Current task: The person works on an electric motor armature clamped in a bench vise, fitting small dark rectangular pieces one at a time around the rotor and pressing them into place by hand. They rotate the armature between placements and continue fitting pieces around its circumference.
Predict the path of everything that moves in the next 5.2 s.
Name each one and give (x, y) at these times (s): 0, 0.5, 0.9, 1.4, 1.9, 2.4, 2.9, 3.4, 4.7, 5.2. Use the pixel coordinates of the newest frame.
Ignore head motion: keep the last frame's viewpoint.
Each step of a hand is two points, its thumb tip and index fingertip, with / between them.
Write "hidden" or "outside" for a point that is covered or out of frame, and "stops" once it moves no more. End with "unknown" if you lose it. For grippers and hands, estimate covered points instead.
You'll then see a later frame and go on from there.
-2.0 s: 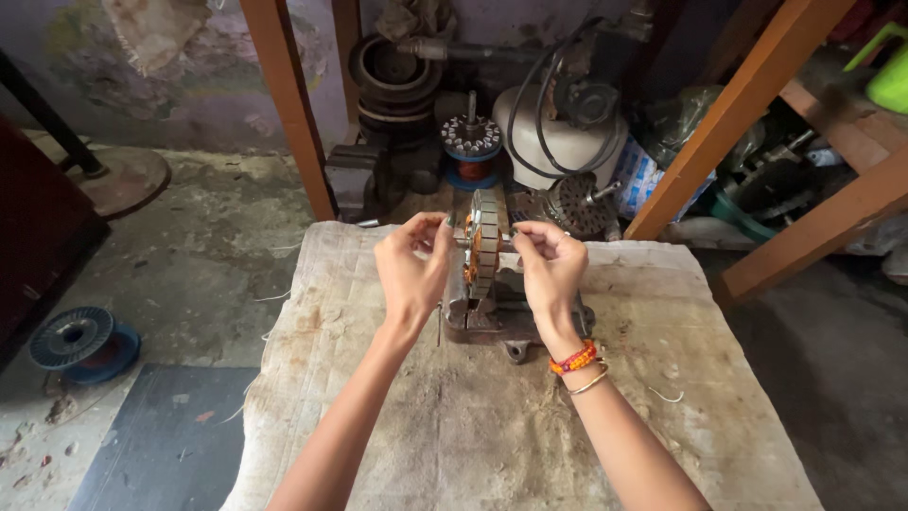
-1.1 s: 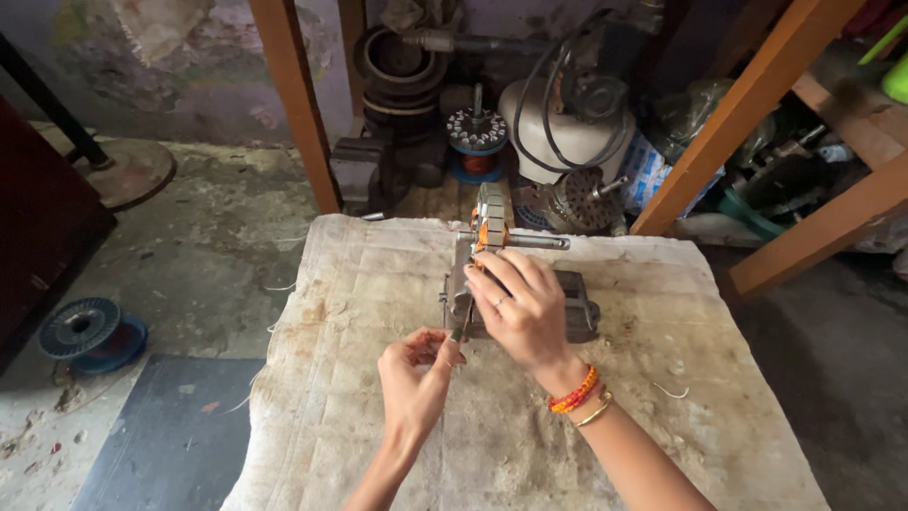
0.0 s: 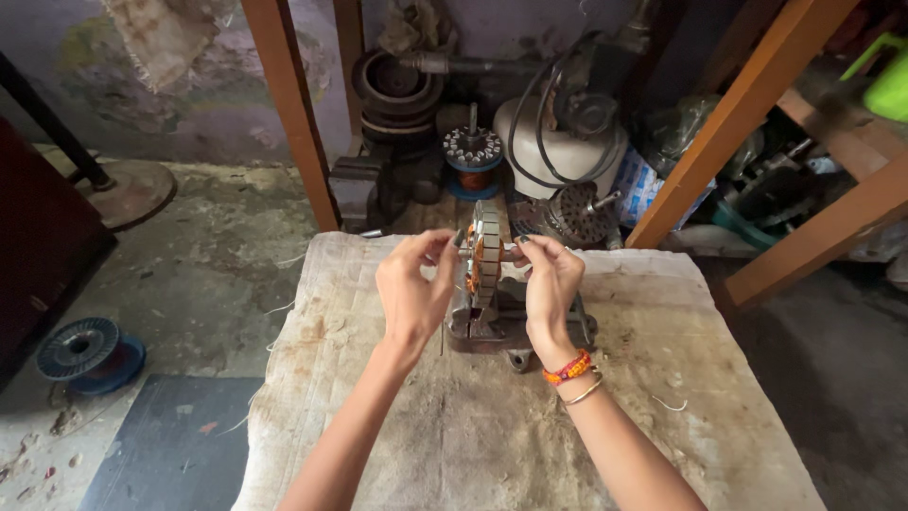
thin copper wire: hidden hidden hidden hidden (464, 311) (485, 310) hidden hidden hidden hidden
left hand: (451, 243)/(450, 231) (447, 243)/(454, 238) (432, 244)/(438, 240) (425, 330)/(432, 329) (440, 344)/(447, 341) (444, 267)/(449, 261) (480, 272)/(483, 272) (445, 223)/(457, 224) (436, 329)/(444, 329) (449, 297)/(456, 296)
right hand: (527, 242)/(519, 240) (527, 242)/(522, 233) (507, 250)/(503, 242) (522, 269)/(514, 257) (492, 281)/(492, 275) (524, 250)/(519, 254) (525, 258)/(527, 256) (521, 245)/(520, 247) (482, 284)/(478, 275) (508, 263)/(506, 251)

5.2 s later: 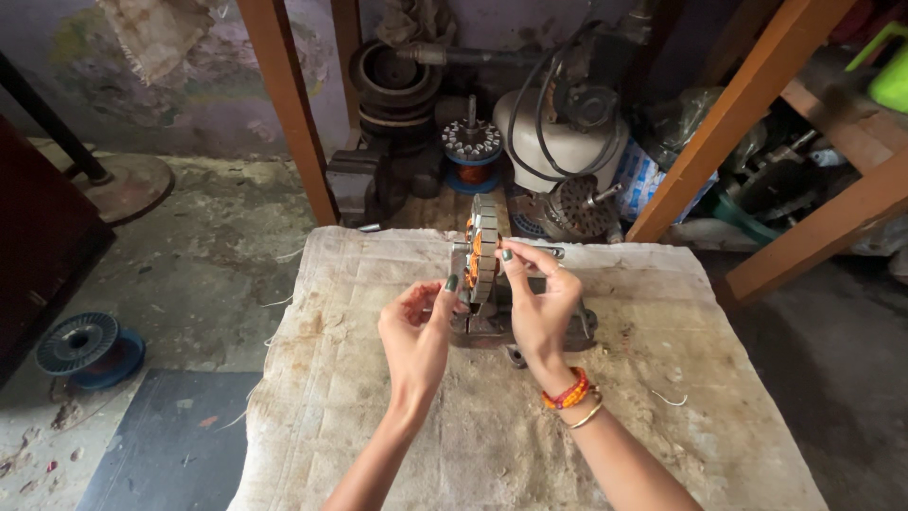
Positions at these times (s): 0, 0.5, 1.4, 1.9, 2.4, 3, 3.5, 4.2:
thin copper wire: hidden hidden (501, 254) (496, 284) (490, 317) hidden hidden hidden
left hand: (448, 291)/(455, 290) (469, 233)/(467, 230) (424, 277)/(429, 274) (457, 333)/(463, 330) (464, 297)/(469, 294) (437, 295)/(441, 294) (458, 286)/(461, 265) (462, 301)/(479, 251)
right hand: (508, 257)/(505, 245) (519, 241)/(516, 232) (519, 252)/(516, 237) (468, 291)/(467, 278) (528, 254)/(520, 247) (488, 274)/(485, 263) (505, 274)/(502, 262) (510, 257)/(508, 248)

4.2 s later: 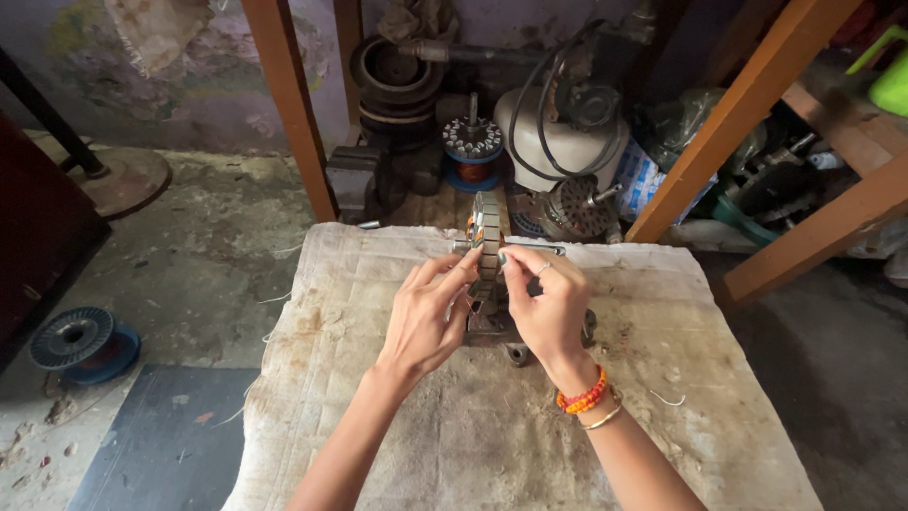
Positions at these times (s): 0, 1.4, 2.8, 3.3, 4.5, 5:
left hand: (460, 299)/(479, 249) (424, 268)/(424, 248) (423, 270)/(429, 263) (457, 296)/(475, 250) (446, 222)/(448, 212) (435, 298)/(436, 290)
right hand: (509, 256)/(508, 247) (512, 245)/(508, 236) (481, 280)/(478, 274) (487, 278)/(484, 270) (513, 237)/(508, 234) (508, 267)/(501, 257)

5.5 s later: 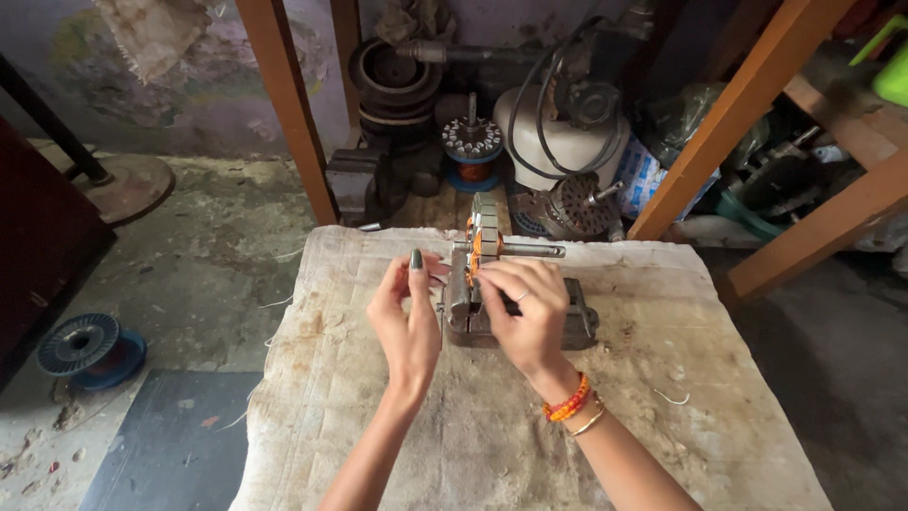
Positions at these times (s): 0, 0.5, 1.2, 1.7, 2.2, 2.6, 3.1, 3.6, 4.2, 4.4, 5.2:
left hand: (420, 266)/(434, 261) (426, 248)/(442, 263) (448, 232)/(466, 236) (452, 217)/(465, 218) (424, 264)/(438, 263) (426, 322)/(436, 319) (432, 300)/(443, 298) (451, 263)/(455, 254) (467, 221)/(466, 211) (456, 232)/(455, 225) (437, 320)/(434, 314)
right hand: (480, 276)/(480, 270) (503, 263)/(505, 261) (512, 245)/(511, 243) (511, 242)/(510, 240) (514, 250)/(511, 240) (461, 292)/(459, 273) (492, 272)/(492, 267) (509, 253)/(510, 250) (514, 242)/(512, 243) (508, 242)/(508, 243) (460, 289)/(461, 281)

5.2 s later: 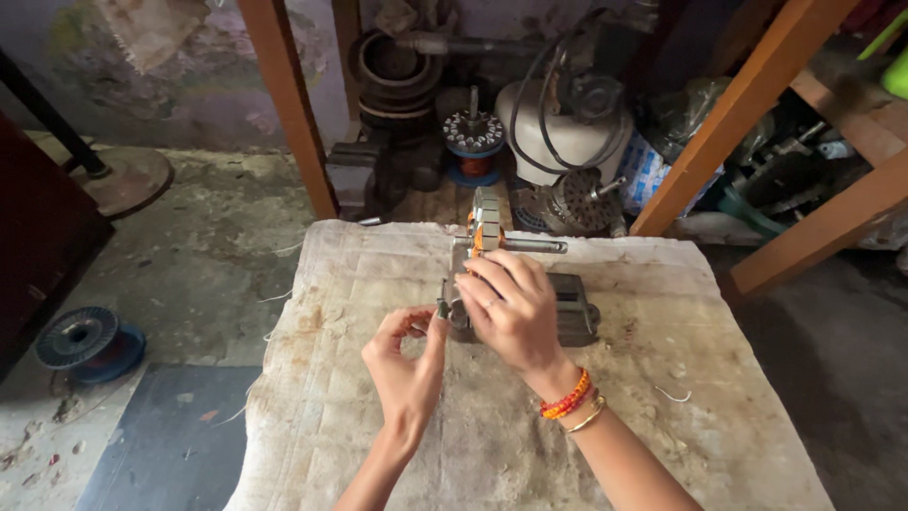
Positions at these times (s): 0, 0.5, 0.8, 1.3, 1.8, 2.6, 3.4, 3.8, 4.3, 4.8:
left hand: (437, 315)/(434, 310) (425, 279)/(427, 274) (433, 264)/(436, 259) (453, 214)/(456, 211) (415, 254)/(418, 253) (413, 269)/(417, 266) (438, 246)/(440, 244) (459, 242)/(460, 234) (461, 246)/(460, 231) (467, 261)/(471, 235)
right hand: (461, 285)/(462, 277) (503, 262)/(501, 257) (513, 252)/(510, 248) (517, 232)/(513, 234) (515, 235)/(512, 227) (472, 265)/(473, 259) (491, 265)/(488, 258) (516, 254)/(515, 249) stops

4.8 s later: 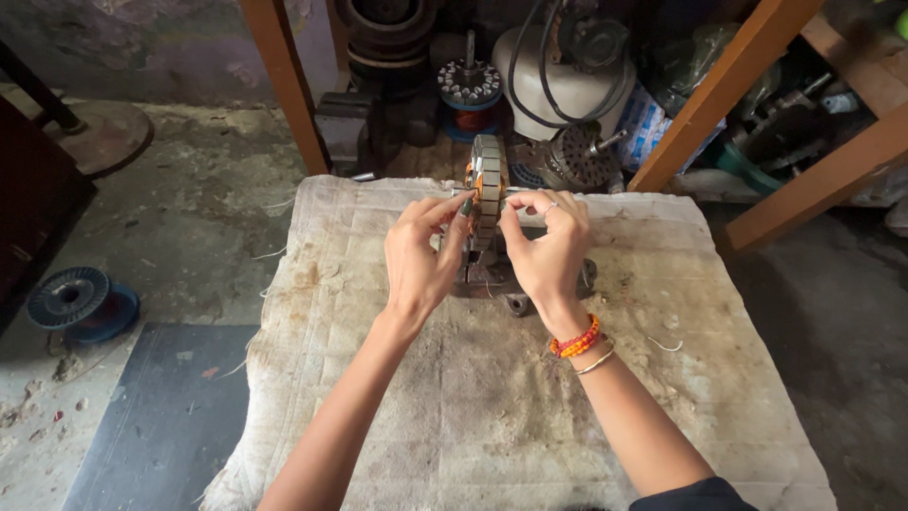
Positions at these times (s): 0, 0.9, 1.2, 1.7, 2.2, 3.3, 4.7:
thin copper wire: hidden hidden hidden (483, 280) (485, 280) (459, 274) hidden
left hand: (463, 217)/(468, 191) (490, 163)/(501, 162) (466, 147)/(481, 148) (454, 146)/(466, 147) (444, 153)/(456, 151) (451, 244)/(452, 231) (434, 172)/(435, 170)
right hand: (508, 206)/(512, 208) (512, 183)/(507, 181) (511, 177)/(500, 183) (504, 173)/(502, 179) (505, 174)/(503, 176) (480, 223)/(480, 215) (511, 179)/(507, 176)

